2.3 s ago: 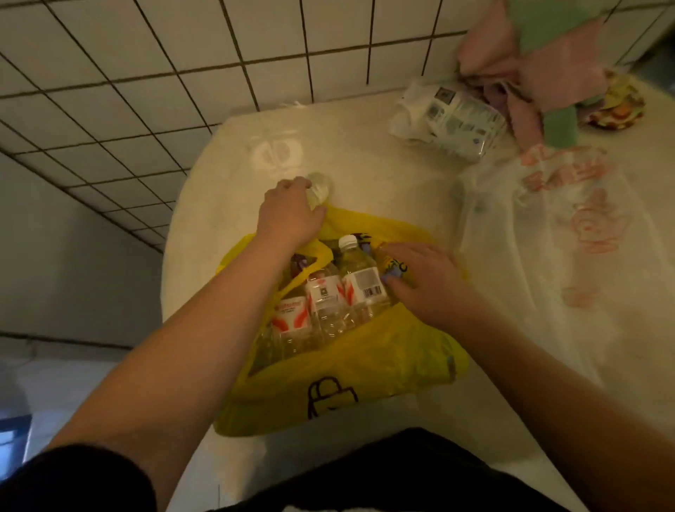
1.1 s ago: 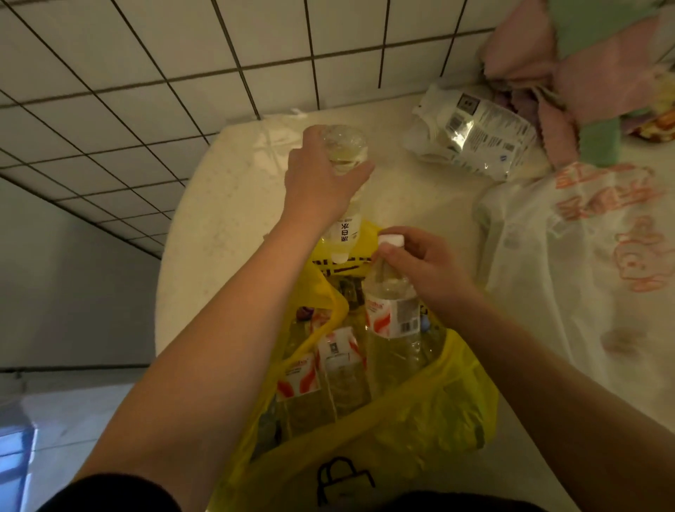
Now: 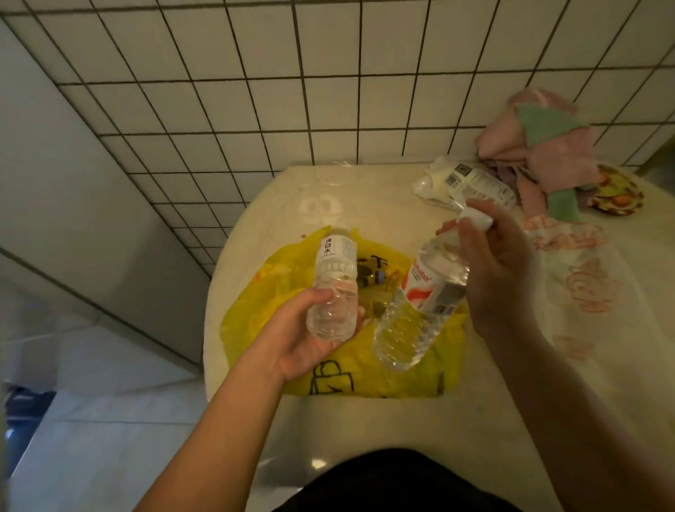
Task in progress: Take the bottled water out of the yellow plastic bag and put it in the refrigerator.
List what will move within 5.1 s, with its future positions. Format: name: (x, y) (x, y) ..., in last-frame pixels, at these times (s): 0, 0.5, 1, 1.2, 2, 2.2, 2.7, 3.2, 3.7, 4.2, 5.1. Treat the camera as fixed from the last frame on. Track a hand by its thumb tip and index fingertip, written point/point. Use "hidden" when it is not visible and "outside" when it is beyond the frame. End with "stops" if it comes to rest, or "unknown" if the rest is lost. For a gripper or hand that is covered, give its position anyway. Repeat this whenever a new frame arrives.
clear water bottle with white label: (334, 285) (323, 461) outside outside hidden hidden outside outside outside outside outside
water bottle with red and white label: (427, 292) (455, 428) outside outside hidden hidden outside outside outside outside outside
left hand: (343, 300)/(358, 289) (359, 452)/(339, 402) outside outside unknown
right hand: (464, 221)/(463, 204) (459, 320)/(450, 288) outside outside unknown

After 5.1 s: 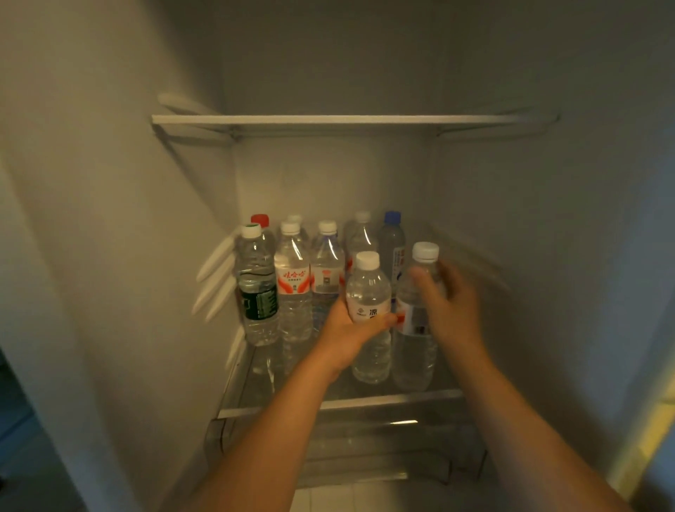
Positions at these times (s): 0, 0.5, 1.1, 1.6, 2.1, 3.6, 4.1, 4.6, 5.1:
clear water bottle with white label: (369, 317) (371, 316) (371, 304) (372, 295) (369, 290) (360, 281) (360, 281) (360, 281) hidden
water bottle with red and white label: (418, 317) (413, 305) (408, 324) (416, 327) (415, 321) (393, 275) (393, 275) (393, 275) hidden
left hand: (396, 321)/(381, 290) (377, 366)/(364, 325) (376, 355)/(361, 325) (377, 339)/(358, 331) (375, 331)/(358, 336) (356, 368)/(343, 359) outside unknown
right hand: (417, 269)/(419, 258) (406, 341)/(410, 321) (401, 318)/(402, 313) (401, 312)/(411, 317) (405, 305)/(413, 316) (377, 337)/(389, 305) outside/(371, 460) unknown

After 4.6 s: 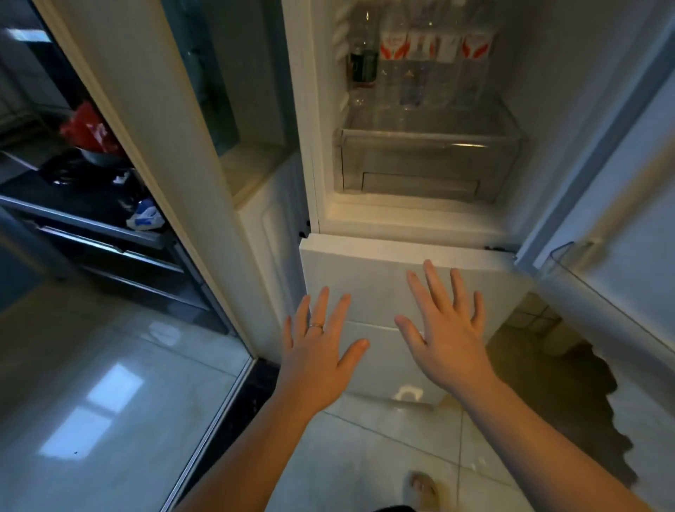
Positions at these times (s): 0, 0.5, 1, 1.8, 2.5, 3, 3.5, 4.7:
left hand: (364, 337)/(345, 291) outside/(444, 457) outside outside outside outside outside outside
right hand: (399, 314)/(412, 270) outside/(511, 468) outside outside outside outside outside outside

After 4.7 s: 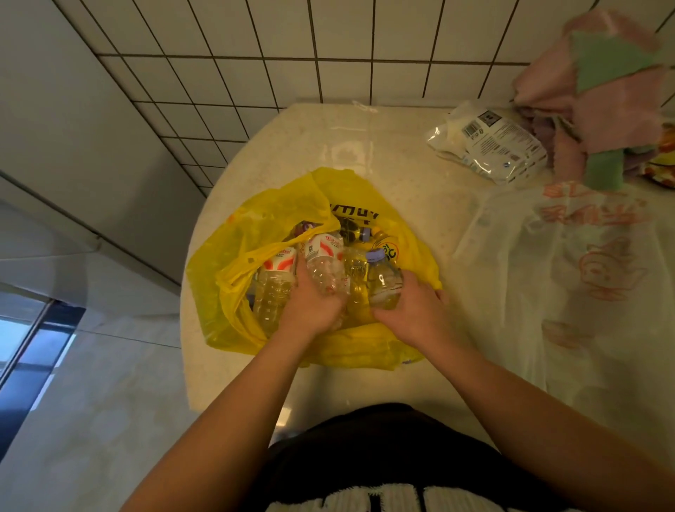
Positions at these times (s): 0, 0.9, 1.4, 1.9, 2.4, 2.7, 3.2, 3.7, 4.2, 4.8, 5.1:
water bottle with red and white label: (327, 269) (303, 331) (160, 475) outside outside outside outside outside outside outside outside
blue-capped bottle with colorful label: (384, 283) (410, 312) (268, 435) outside outside outside outside outside outside outside outside
left hand: (351, 289)/(300, 251) (322, 402)/(320, 346) (172, 472)/(199, 446) outside outside outside outside outside outside outside outside
right hand: (370, 305)/(395, 276) (430, 271)/(395, 274) (250, 413)/(240, 424) outside outside outside outside outside outside outside outside

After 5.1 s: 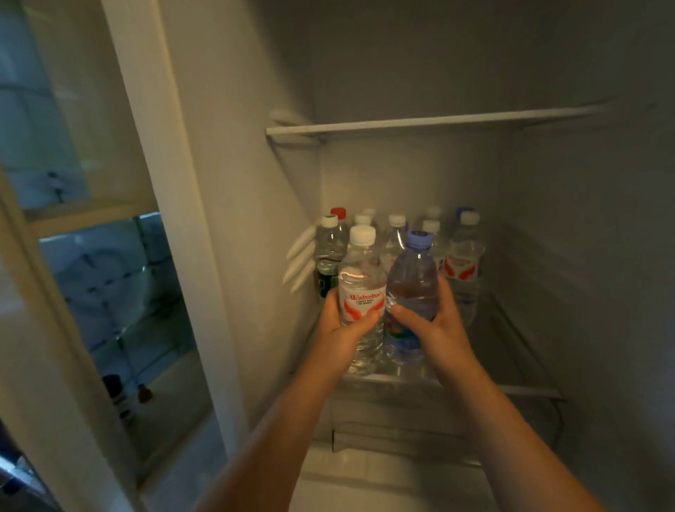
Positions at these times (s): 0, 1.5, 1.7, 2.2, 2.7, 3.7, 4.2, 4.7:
water bottle with red and white label: (362, 299) (325, 282) (324, 284) (324, 284) (324, 284) hidden hidden hidden
blue-capped bottle with colorful label: (411, 299) (361, 297) (362, 298) (361, 295) (361, 295) hidden hidden hidden
left hand: (379, 313)/(363, 287) (326, 332)/(328, 325) (328, 329)/(330, 327) (343, 420)/(327, 376) outside unknown
right hand: (392, 309)/(413, 268) (361, 329)/(375, 322) (362, 333)/(374, 321) (390, 414)/(400, 371) outside unknown

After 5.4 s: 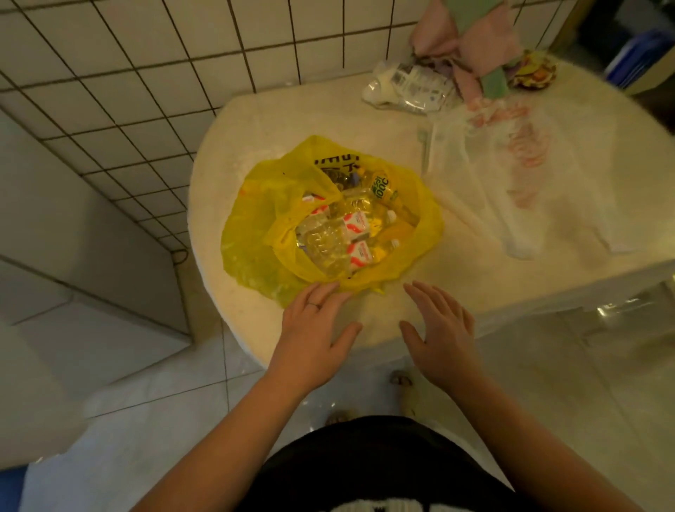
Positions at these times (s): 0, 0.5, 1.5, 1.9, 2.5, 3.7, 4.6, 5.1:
blue-capped bottle with purple logo label: hidden hidden (290, 244) (290, 244) (290, 244) (283, 244) (299, 249) (295, 378)
water bottle with red and white label: (313, 214) (313, 214) (313, 214) (313, 214) (313, 214) (309, 223) (377, 186) (372, 292)
left hand: (357, 322)/(350, 293) (339, 257)/(325, 232) (243, 234)/(247, 232) (224, 267)/(225, 259) (282, 255)/(270, 255) (309, 259)/(281, 259) (335, 245)/(281, 230) (322, 349)/(252, 365)
right hand: (403, 325)/(406, 289) (404, 247)/(392, 222) (305, 190)/(306, 194) (264, 195)/(248, 186) (286, 232)/(274, 206) (298, 235)/(312, 222) (362, 224)/(364, 185) (349, 291)/(326, 285)

